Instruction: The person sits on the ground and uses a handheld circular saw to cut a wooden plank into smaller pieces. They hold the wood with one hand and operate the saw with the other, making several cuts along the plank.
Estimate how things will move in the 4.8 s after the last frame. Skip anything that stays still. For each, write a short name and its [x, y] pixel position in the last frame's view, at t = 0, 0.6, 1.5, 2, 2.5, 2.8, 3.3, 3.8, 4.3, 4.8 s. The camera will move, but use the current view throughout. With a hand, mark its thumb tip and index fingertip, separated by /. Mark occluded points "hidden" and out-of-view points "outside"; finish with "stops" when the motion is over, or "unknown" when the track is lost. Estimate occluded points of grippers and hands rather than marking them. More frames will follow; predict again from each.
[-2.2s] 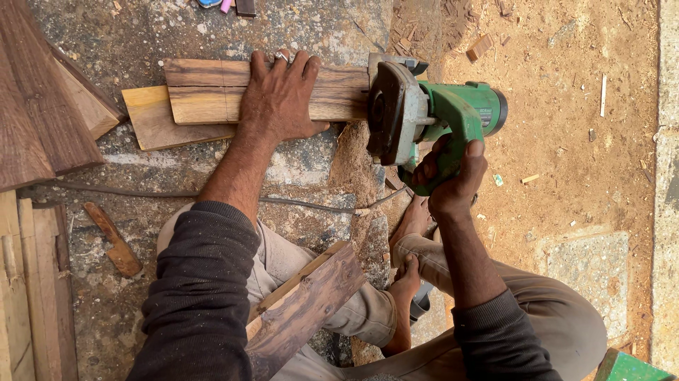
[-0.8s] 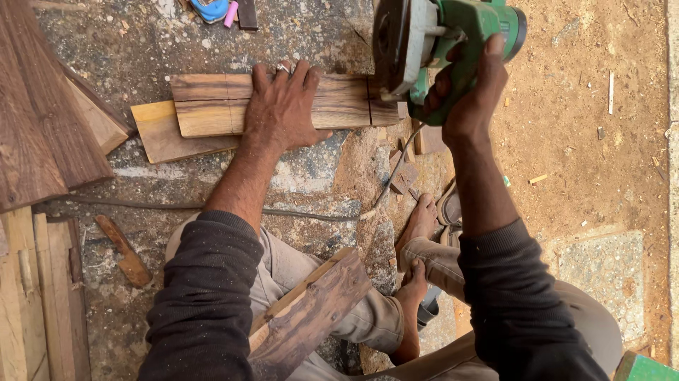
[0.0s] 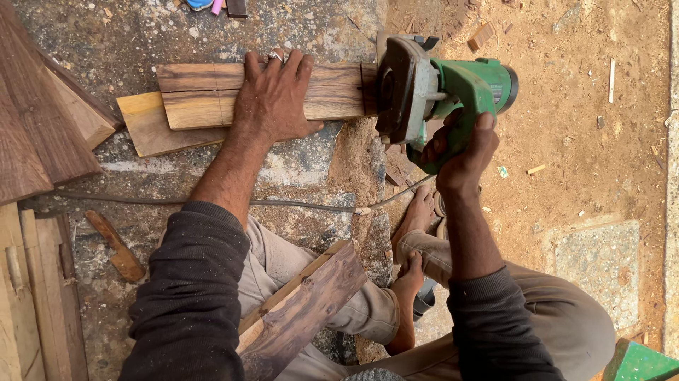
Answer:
green handheld circular saw: [445, 95] [511, 70] [582, 174] [584, 174] [577, 168] [574, 165] [560, 156] [568, 158] [533, 135] [430, 139]
grained wooden plank with saw cuts: [276, 93] [277, 88] [322, 109] [333, 105] [248, 33] [249, 48] [251, 94] [252, 82] [268, 95] [272, 95]
left hand: [318, 131]/[303, 56] [322, 123]/[304, 48] [343, 155]/[332, 99] [351, 153]/[341, 84] [282, 30]/[233, 30] [292, 44]/[227, 61] [263, 58]/[240, 117] [297, 127]/[245, 31] [302, 130]/[283, 56] [306, 127]/[291, 47]
right hand: [491, 115]/[449, 122] [636, 14]/[550, 32] [677, 180]/[660, 155] [671, 183]/[662, 159] [659, 176]/[650, 152] [656, 173]/[647, 147] [640, 160]/[630, 138] [671, 152]/[627, 140] [641, 130]/[561, 143] [490, 154]/[442, 153]

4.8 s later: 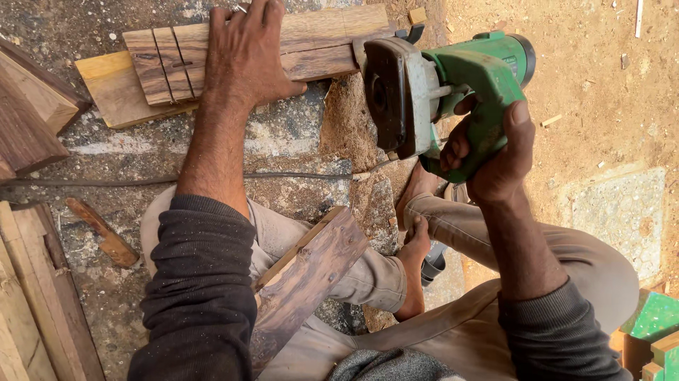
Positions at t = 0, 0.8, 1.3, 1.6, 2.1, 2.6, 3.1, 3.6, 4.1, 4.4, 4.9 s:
green handheld circular saw: [443, 93] [437, 83] [435, 76] [435, 72] [433, 72] [433, 69] [430, 58] [429, 40] [428, 23] [426, 15] outside
left hand: [302, 91]/outside [304, 89]/[283, 9] stops
right hand: [519, 105]/[457, 109] [496, 109]/[449, 116] [493, 103]/[447, 109] [492, 99]/[446, 107] [492, 98]/[445, 108] [489, 92]/[445, 102] [486, 81]/[442, 94] [482, 61]/[439, 77] [480, 40]/[437, 59] [480, 29]/[436, 51] outside

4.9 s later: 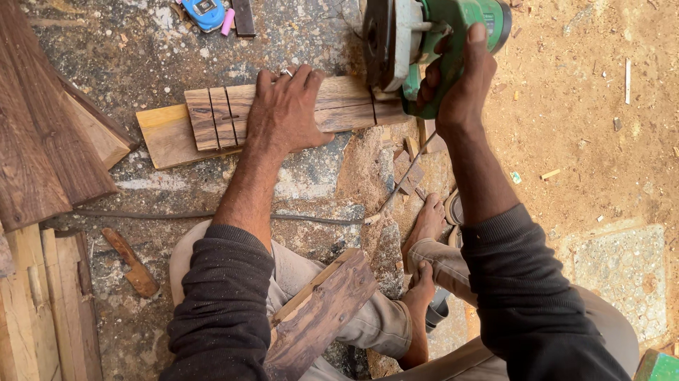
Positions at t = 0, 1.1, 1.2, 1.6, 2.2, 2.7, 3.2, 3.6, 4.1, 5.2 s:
green handheld circular saw: [435, 37] [461, 111] [458, 95] [437, 50] [585, 178] [584, 181] [587, 179] [590, 181] [588, 178] [579, 176]
grained wooden plank with saw cuts: [297, 109] [293, 112] [293, 113] [296, 112] [305, 105] [327, 114] [325, 123] [327, 123] [334, 120] [244, 42]
left hand: [329, 144]/[315, 76] [327, 143]/[315, 76] [327, 142]/[314, 76] [328, 145]/[315, 75] [326, 143]/[318, 75] [335, 156]/[332, 86] [339, 161]/[333, 95] [339, 164]/[335, 99] [341, 165]/[343, 97] [286, 90]/outside
right hand: [477, 35]/[439, 57] [511, 128]/[467, 131] [506, 107]/[464, 114] outside/[474, 31] outside/[655, 172] [674, 200]/[667, 170] outside/[666, 169] outside/[663, 175] outside/[656, 177] [653, 180]/[640, 163]

